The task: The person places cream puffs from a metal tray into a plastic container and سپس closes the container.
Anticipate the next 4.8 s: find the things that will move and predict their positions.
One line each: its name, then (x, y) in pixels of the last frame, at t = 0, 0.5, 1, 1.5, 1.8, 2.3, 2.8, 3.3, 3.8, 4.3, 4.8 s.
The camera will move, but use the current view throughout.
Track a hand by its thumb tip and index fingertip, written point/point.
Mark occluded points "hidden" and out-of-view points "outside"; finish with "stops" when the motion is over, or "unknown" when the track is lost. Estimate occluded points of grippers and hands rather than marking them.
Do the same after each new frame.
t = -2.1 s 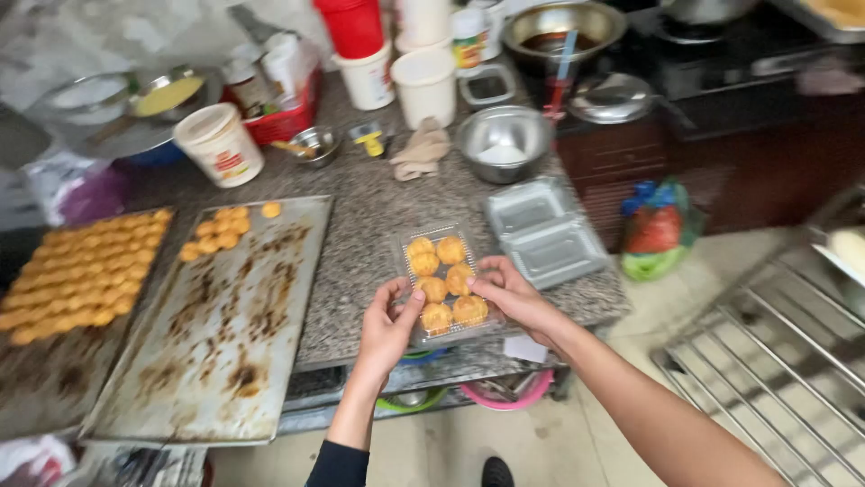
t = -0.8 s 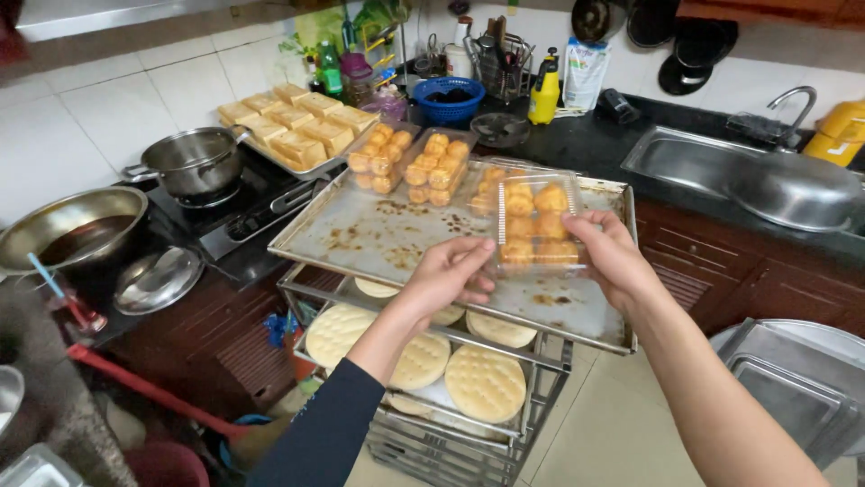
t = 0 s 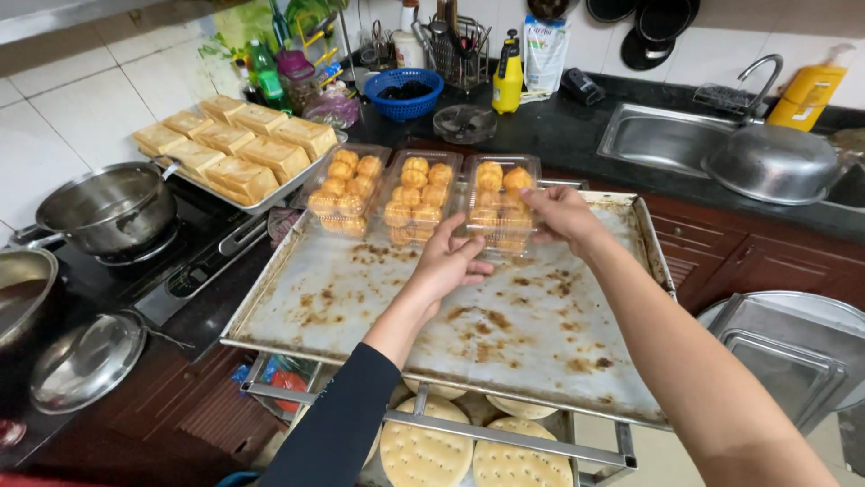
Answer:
left hand: (479, 238)/(462, 214) (473, 246)/(464, 223) outside/(368, 410) outside outside outside outside outside outside outside outside
right hand: (522, 188)/(535, 202) (559, 182)/(560, 197) (347, 372)/(274, 405) outside outside outside outside outside outside outside outside

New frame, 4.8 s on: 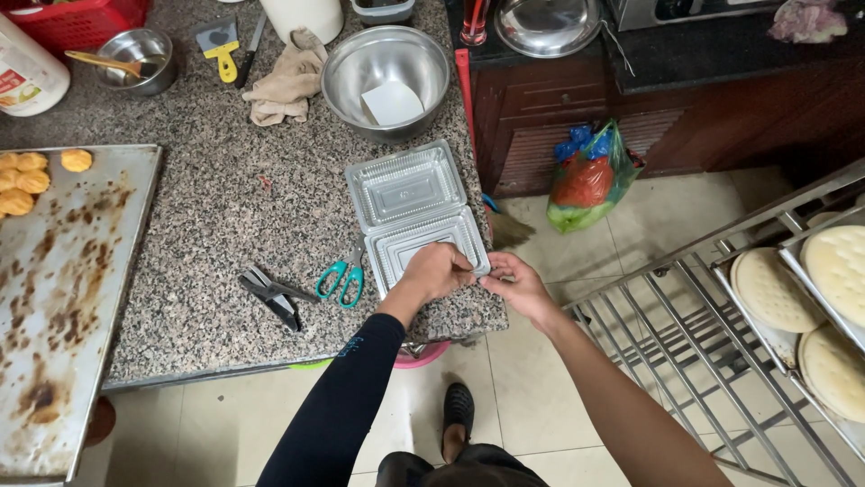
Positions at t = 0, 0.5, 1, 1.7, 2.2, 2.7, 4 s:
clear hinged plastic container: (416, 221) (420, 219) (419, 207) (201, 186) (200, 233) (213, 239) (233, 266)
black stapler: (273, 298) (273, 298) (273, 298) (273, 298) (255, 296) (272, 260) hidden
left hand: (471, 284)/(473, 270) (474, 260)/(473, 259) (460, 190)/(459, 192) (122, 183)/(127, 185) (209, 290)/(209, 278) (199, 307)/(211, 296) (27, 238)/(31, 238)
right hand: (482, 281)/(484, 259) (484, 271)/(487, 253) (432, 278)/(440, 249) (348, 251)/(357, 229) (257, 272)/(268, 248) (280, 263)/(297, 224) (92, 174)/(88, 144)

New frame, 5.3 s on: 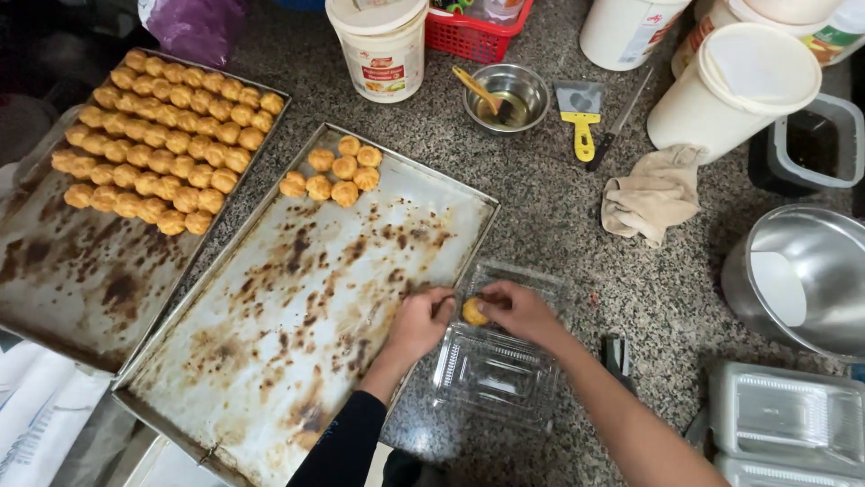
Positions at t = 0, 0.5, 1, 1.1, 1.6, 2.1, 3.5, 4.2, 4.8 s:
golden cream puff: (366, 177) (366, 177) (358, 175) (359, 178) (423, 202) (512, 317) hidden (498, 321) (498, 321)
golden cream puff: (345, 193) (345, 193) (345, 193) (345, 193) (345, 193) (345, 193) (335, 193) (494, 247) (529, 329)
left hand: (450, 302)/(451, 291) (355, 257)/(353, 244) (328, 249)/(322, 245) (327, 246)/(321, 242) (369, 259)/(364, 250) (461, 308)/(460, 280) (326, 251)/(318, 234) (422, 276)/(416, 259) (439, 295)/(436, 273)
right hand: (480, 308)/(486, 295) (398, 221)/(402, 202) (358, 193)/(356, 159) (354, 194)/(359, 162) (415, 215)/(432, 189) (502, 330)/(509, 305) (329, 210)/(337, 175) (487, 263)/(494, 235) (523, 321)/(529, 297)

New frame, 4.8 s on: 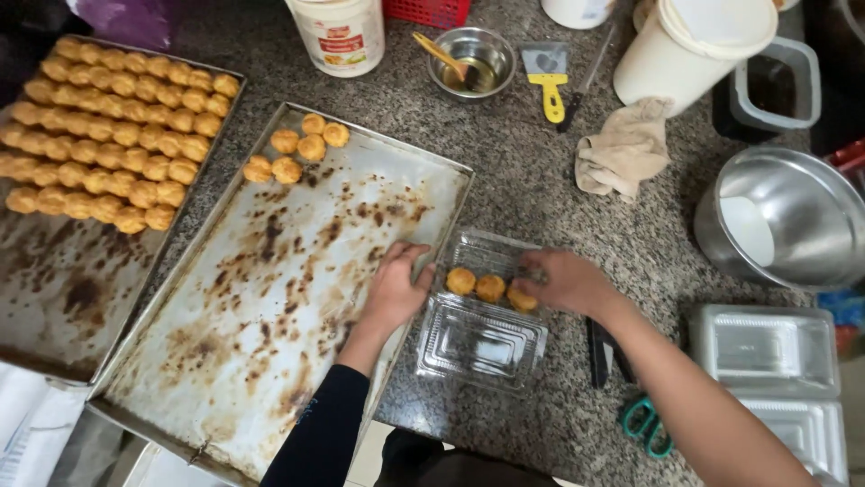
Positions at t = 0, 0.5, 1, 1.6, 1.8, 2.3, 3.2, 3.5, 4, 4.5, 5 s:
golden cream puff: (286, 170) (286, 170) (296, 169) (354, 175) (453, 193) (476, 251) hidden hidden hidden (468, 252) (468, 252)
golden cream puff: (284, 141) (284, 141) (284, 141) (284, 141) (284, 141) (284, 141) (284, 141) (284, 141) (278, 138) (367, 149) (510, 241)
left hand: (430, 267)/(425, 246) (308, 237)/(302, 226) (275, 219)/(269, 209) (323, 228)/(318, 215) (408, 239)/(405, 227) (447, 271)/(445, 256) (311, 201)/(305, 191) (302, 197)/(299, 187) (292, 190)/(292, 180) (336, 212)/(340, 200) (445, 260)/(438, 240)
right hand: (515, 286)/(519, 263) (342, 197)/(345, 169) (285, 188)/(288, 149) (337, 183)/(351, 161) (435, 201)/(455, 187) (455, 254)/(486, 242) (330, 157)/(335, 136) (285, 146)/(283, 119) (273, 149)/(272, 119) (349, 154)/(367, 132) (496, 244)/(520, 233)

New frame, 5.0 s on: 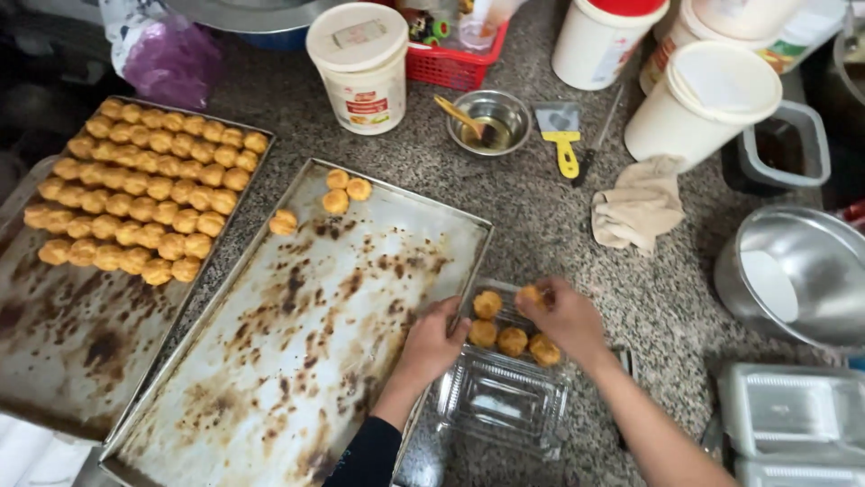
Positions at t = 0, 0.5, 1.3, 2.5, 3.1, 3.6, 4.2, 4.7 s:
golden cream puff: (528, 296) (513, 315) hidden hidden hidden hidden hidden hidden
golden cream puff: (338, 179) (338, 179) (338, 179) (365, 202) (483, 291) (546, 315) (539, 314) (538, 321)
golden cream puff: (358, 189) (358, 189) (355, 188) (423, 220) (502, 291) (557, 314) (550, 320) (550, 323)
left hand: (467, 319)/(458, 297) (461, 322)/(452, 298) (335, 198)/(320, 176) (368, 209)/(361, 185) (490, 306)/(486, 276) (558, 334)/(552, 291) (542, 328)/(551, 299) (531, 330)/(546, 305)
right hand: (517, 302)/(539, 289) (521, 302)/(534, 295) (357, 196)/(339, 166) (409, 227)/(414, 202) (508, 320)/(503, 281) (570, 342)/(566, 305) (565, 337)/(572, 313) (583, 334)/(584, 315)

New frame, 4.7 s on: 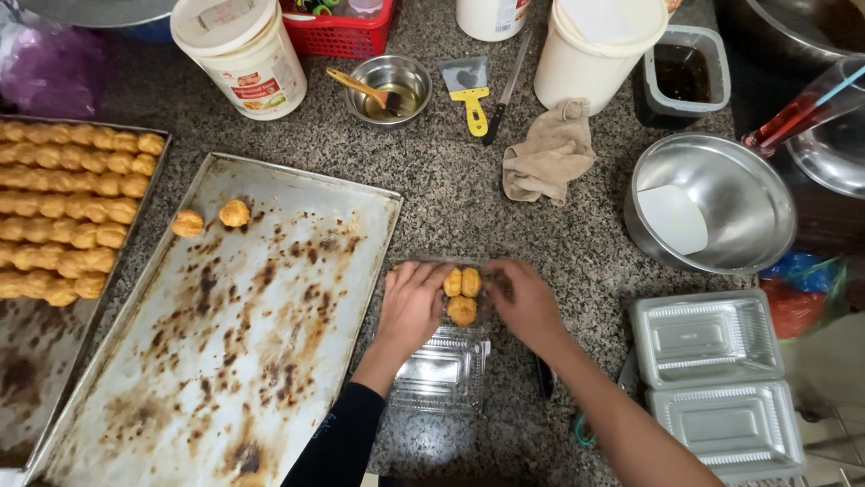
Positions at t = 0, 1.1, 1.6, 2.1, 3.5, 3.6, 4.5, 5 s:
clear hinged plastic container: (441, 334) (414, 363) (421, 361) (481, 421) (463, 405) (456, 395) (470, 386) (470, 386)
black stapler: (546, 376) (556, 376) (568, 470) outside outside outside outside outside
golden cream puff: hidden (399, 336) hidden hidden hidden (439, 378) stops
golden cream puff: hidden (419, 362) hidden hidden hidden (442, 412) (453, 402) (453, 402)
golden cream puff: (462, 310) (442, 392) (429, 427) hidden hidden hidden (474, 434) (475, 434)
golden cream puff: hidden (421, 322) (437, 354) (510, 427) (489, 393) (469, 378) (459, 365) (459, 365)
golden cream puff: hidden (440, 362) (466, 415) (492, 468) (484, 442) (476, 430) (478, 408) (478, 407)
golden cream puff: (453, 281) (457, 382) hidden hidden hidden (480, 458) (493, 430) (494, 429)
golden cream puff: (470, 281) (471, 398) hidden hidden hidden (484, 481) (507, 451) (506, 449)
left hand: (438, 291)/(449, 265) (345, 454)/(363, 431) (430, 398)/(399, 353) (495, 480)/(493, 420) (475, 442)/(464, 398) (450, 441)/(427, 397) outside outside
right hand: (490, 289)/(490, 270) (572, 347)/(536, 365) (598, 446)/(541, 461) outside outside outside outside outside

